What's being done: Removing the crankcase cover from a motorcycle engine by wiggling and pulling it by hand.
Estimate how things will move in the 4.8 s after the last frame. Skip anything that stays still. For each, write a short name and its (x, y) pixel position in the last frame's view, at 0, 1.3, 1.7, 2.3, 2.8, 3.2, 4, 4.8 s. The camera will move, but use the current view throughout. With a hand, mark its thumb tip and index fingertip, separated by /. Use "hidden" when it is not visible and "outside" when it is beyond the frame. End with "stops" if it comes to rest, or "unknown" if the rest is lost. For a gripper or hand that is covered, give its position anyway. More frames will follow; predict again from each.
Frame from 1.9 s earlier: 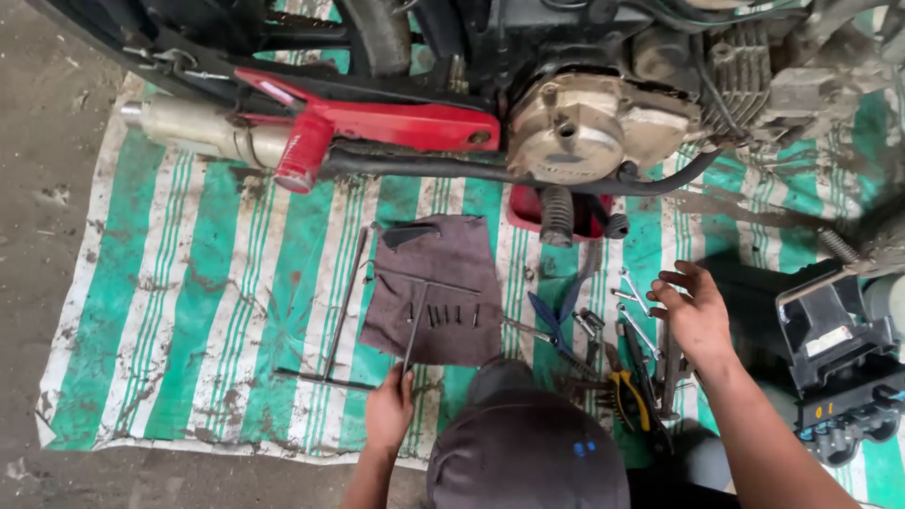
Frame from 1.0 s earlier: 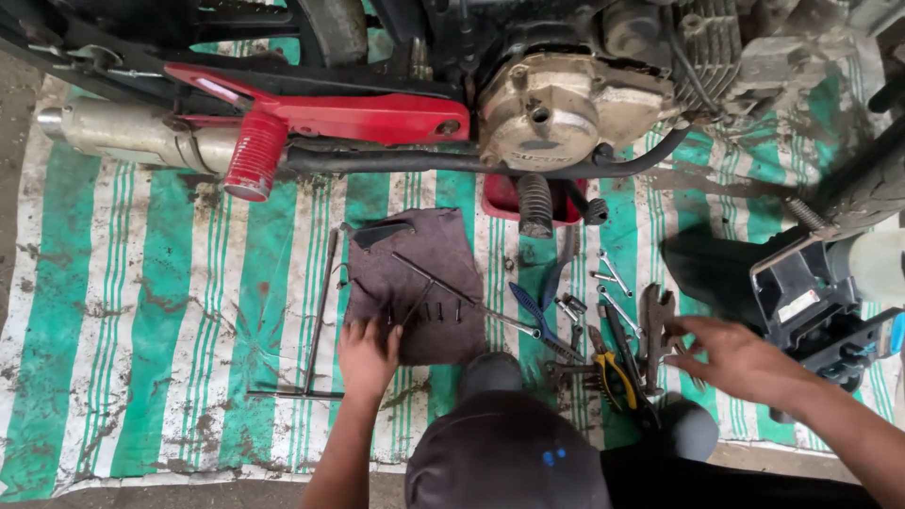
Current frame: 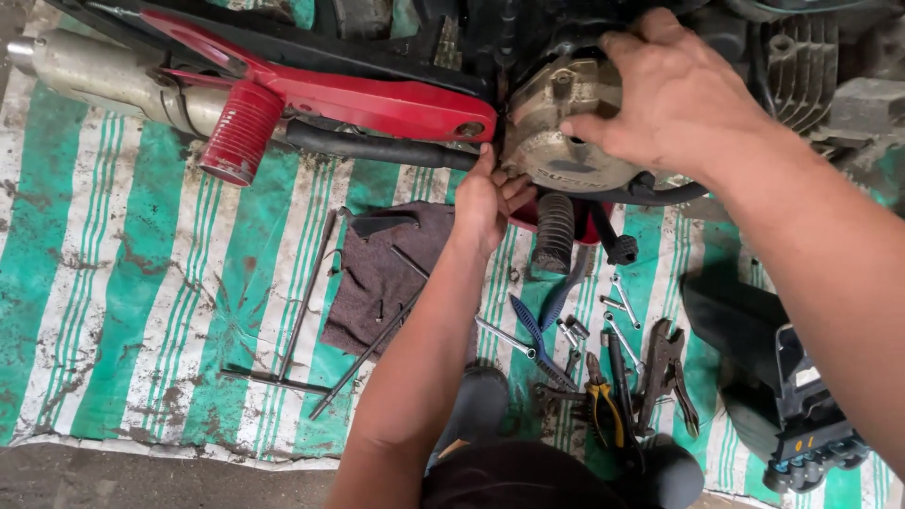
dirty silver Suzuki crankcase cover: (591, 130) (600, 127) (588, 128) (590, 131) (590, 130) (591, 132) (594, 129) (619, 135)
left hand: (482, 147)/(504, 150) (501, 132)/(524, 144) (496, 142)/(527, 163) (495, 148)/(518, 175) (497, 144)/(522, 177) (499, 140)/(527, 175) (497, 132)/(516, 168) (561, 179)/(568, 35)
right hand: (578, 127)/(620, 44) (593, 161)/(606, 57) (581, 167)/(609, 72) (584, 165)/(610, 76) (584, 163)/(615, 85) (588, 162)/(616, 89) (579, 167)/(614, 44) (689, 163)/(674, 163)

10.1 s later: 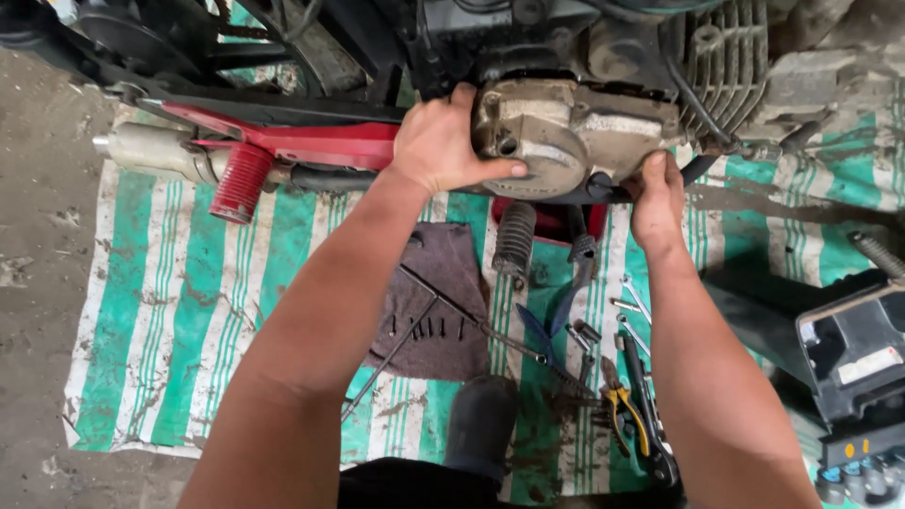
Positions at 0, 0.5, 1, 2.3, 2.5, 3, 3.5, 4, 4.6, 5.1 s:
dirty silver Suzuki crankcase cover: (568, 139) (569, 139) (569, 140) (556, 169) (556, 169) (555, 164) (557, 160) (560, 158) stops
left hand: (524, 169)/(462, 105) (520, 171)/(462, 97) (521, 171)/(463, 99) (511, 196)/(467, 107) stops
right hand: (661, 153)/(638, 152) (657, 155)/(657, 149) (657, 155)/(642, 148) (636, 200)/(635, 188) (639, 204)/(629, 205) (634, 196)/(627, 194) (633, 191)/(631, 181) (636, 188)/(637, 179) (651, 176)/(647, 163) (644, 174)/(635, 167)

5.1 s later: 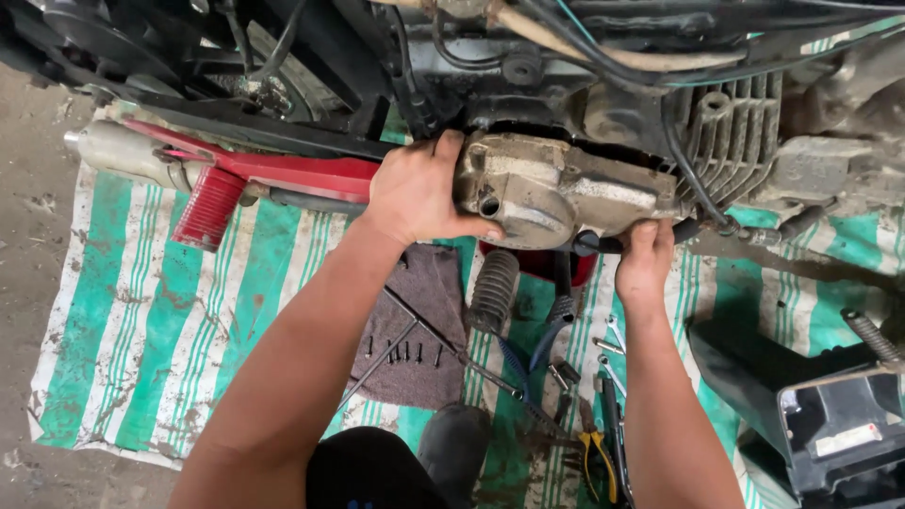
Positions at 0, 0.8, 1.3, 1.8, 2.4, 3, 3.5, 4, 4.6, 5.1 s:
left hand: (499, 239)/(455, 144) (501, 242)/(456, 139) (498, 236)/(455, 138) (503, 241)/(459, 137) (500, 227)/(454, 133) (502, 212)/(447, 124) (497, 213)/(442, 126) (492, 225)/(446, 126) stops
right hand: (644, 216)/(636, 203) (632, 230)/(642, 202) (527, 316)/(549, 308) (409, 344)/(468, 346) (418, 344)/(458, 346) (434, 326)/(460, 337) (432, 330)/(457, 339) stops

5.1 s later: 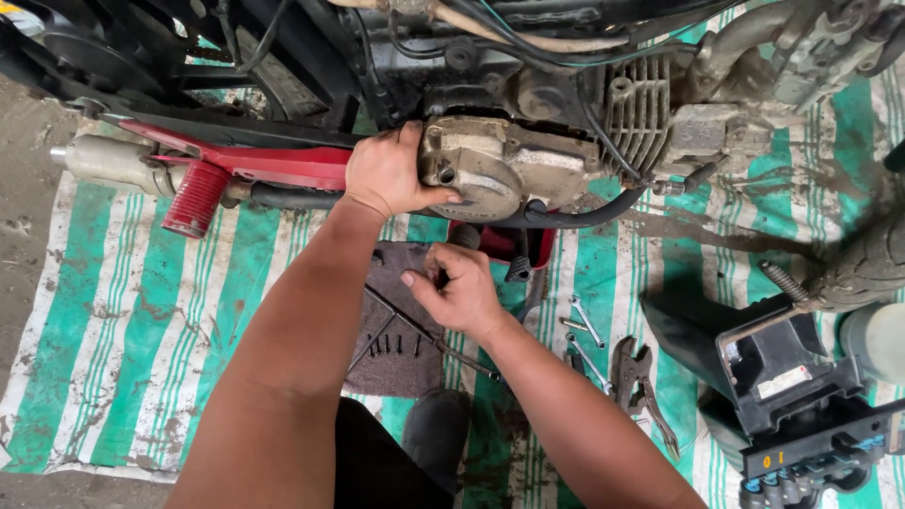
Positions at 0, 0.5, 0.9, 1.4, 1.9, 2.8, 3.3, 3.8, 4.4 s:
left hand: (457, 204)/(415, 128) (458, 203)/(416, 127) (457, 202)/(416, 126) (456, 201)/(416, 126) (458, 202)/(417, 126) (459, 200)/(418, 125) (457, 199)/(416, 123) (460, 191)/(414, 132) (394, 242)/(360, 215)
right hand: (407, 274)/(433, 283) (407, 272)/(434, 283) (407, 271)/(433, 282) (406, 270)/(434, 281) (409, 271)/(435, 282) (409, 270)/(435, 281) (385, 290)/(409, 294) (474, 333)/(486, 331) (567, 383)/(582, 380)

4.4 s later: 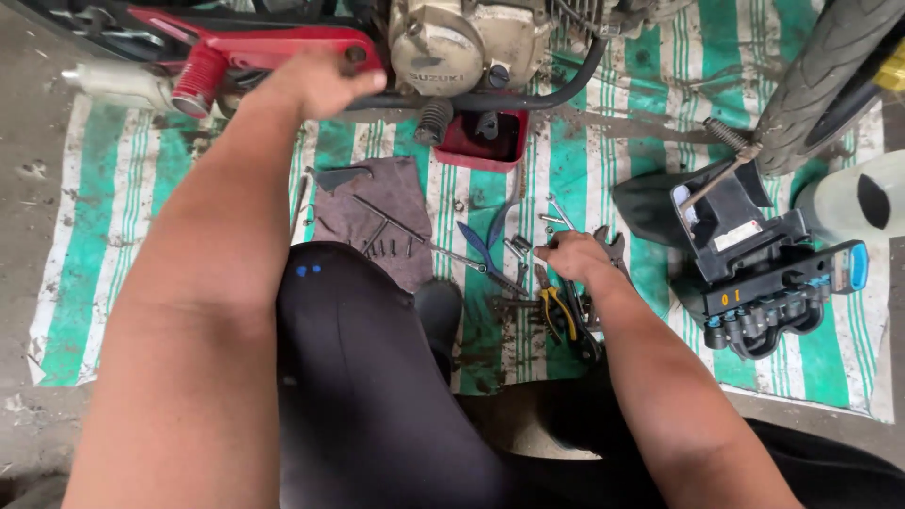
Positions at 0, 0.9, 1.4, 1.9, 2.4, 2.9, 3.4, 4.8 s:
dirty silver Suzuki crankcase cover: (460, 45) (460, 45) (460, 45) (460, 45) (460, 45) (460, 45) (460, 63) (434, 59)
left hand: (378, 80)/(350, 76) (371, 157)/(346, 148) (363, 158)/(336, 150) (365, 167)/(339, 162) (377, 158)/(354, 151) (386, 17)/outside (424, 79)/(392, 2) (408, 10)/(381, 3)
right hand: (538, 250)/(553, 255) (514, 279)/(532, 276) (481, 231)/(509, 189) (476, 180)/(496, 120) (474, 163)/(497, 123) (558, 97)/(550, 104) (522, 76)/(529, 80) (563, 112)/(540, 121)

